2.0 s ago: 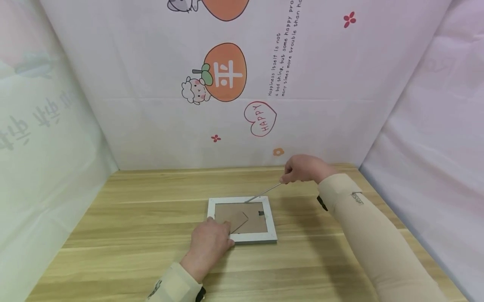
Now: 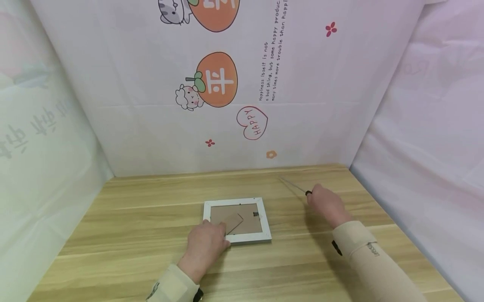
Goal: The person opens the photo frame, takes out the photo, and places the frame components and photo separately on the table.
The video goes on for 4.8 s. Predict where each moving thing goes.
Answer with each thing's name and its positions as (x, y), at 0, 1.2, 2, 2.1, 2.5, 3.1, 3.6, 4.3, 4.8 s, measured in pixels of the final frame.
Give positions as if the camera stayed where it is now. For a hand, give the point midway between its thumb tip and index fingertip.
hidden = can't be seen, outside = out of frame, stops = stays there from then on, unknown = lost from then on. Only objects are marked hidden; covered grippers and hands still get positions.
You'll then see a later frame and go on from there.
black and yellow screwdriver: (306, 193) (305, 206) (305, 206) (305, 206) (305, 206) (301, 202) (306, 207) stops
right hand: (318, 198) (319, 213) (317, 213) (316, 213) (316, 214) (309, 206) (278, 224) (271, 233) (273, 226)

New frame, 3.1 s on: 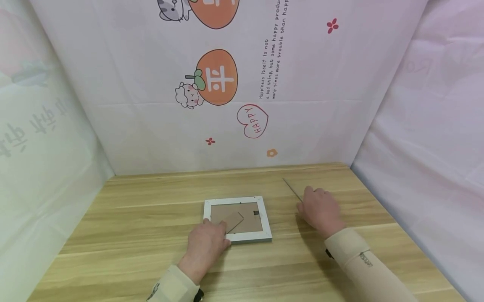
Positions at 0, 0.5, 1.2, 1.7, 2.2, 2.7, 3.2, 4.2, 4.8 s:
left hand: (229, 240) (229, 240) (230, 240) (230, 242) (233, 246) (237, 251) (242, 255) (249, 260) (241, 245)
right hand: (309, 205) (279, 223) (272, 232) (273, 225) (276, 220) (275, 215) (275, 209) (272, 201) (279, 210)

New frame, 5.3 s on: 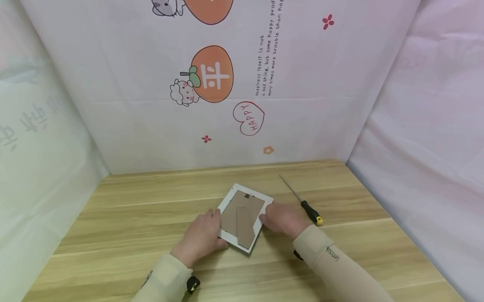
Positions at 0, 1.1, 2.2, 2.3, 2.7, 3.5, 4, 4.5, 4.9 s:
white photo frame: (244, 218) (241, 217) (245, 216) (245, 216) (244, 216) (244, 211) (242, 207) stops
deer photo with cardboard backing: (243, 217) (242, 216) (245, 215) (245, 215) (244, 214) (243, 210) (242, 202) (239, 197) (238, 196)
left hand: (227, 229) (231, 240) (236, 238) (236, 238) (236, 239) (237, 238) (245, 210) (248, 204) (251, 206)
right hand: (273, 221) (269, 212) (263, 219) (262, 218) (262, 219) (264, 209) (265, 203) (261, 203) (259, 201)

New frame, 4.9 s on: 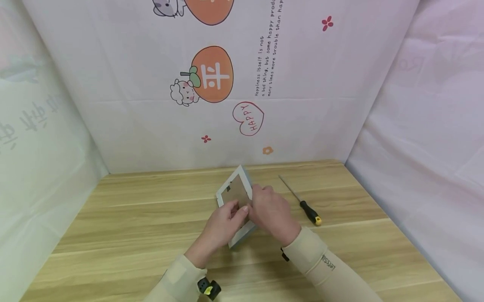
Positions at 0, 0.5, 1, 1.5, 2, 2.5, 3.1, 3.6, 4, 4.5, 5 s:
white photo frame: (238, 205) (234, 204) (232, 201) (223, 193) (223, 200) (230, 211) (231, 216) (234, 217) (233, 219) (236, 220) (238, 220)
deer photo with cardboard backing: (237, 195) (232, 195) (227, 196) (228, 200) (228, 204) (229, 209) (231, 213) (233, 213) (233, 217) (236, 218) (238, 218)
left hand: (251, 206) (247, 204) (239, 202) (233, 200) (227, 205) (227, 207) (227, 212) (228, 217) stops
right hand: (259, 201) (249, 197) (243, 204) (234, 205) (231, 215) (226, 223) (225, 229) (224, 241) (245, 210) (257, 214) (257, 221)

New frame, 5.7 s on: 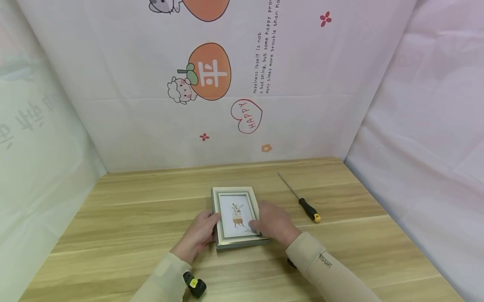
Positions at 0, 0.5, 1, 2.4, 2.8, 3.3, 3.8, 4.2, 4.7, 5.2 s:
white photo frame: (238, 216) (238, 216) (239, 216) (255, 202) (269, 198) (274, 198) (279, 199) stops
left hand: (226, 214) (223, 213) (230, 222) (237, 211) (240, 219) (241, 227) (242, 229) (241, 230) (240, 229) (236, 228)
right hand: (260, 219) (260, 219) (260, 219) (281, 213) (294, 209) (298, 208) (302, 206) (304, 205) (302, 202) (286, 200)

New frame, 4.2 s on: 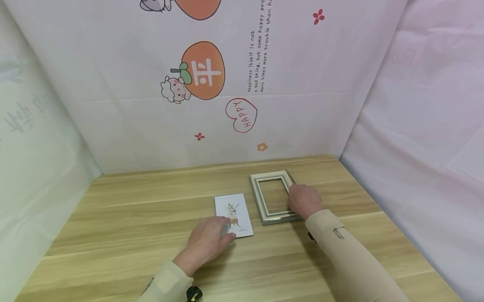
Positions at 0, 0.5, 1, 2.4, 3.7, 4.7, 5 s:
deer photo with cardboard backing: (233, 216) (233, 216) (233, 216) (229, 216) (224, 219) stops
left hand: (237, 229) (235, 229) (232, 227) (226, 234) (217, 224) (216, 216) (213, 216)
right hand: (300, 203) (298, 200) (282, 199) (243, 221) stops

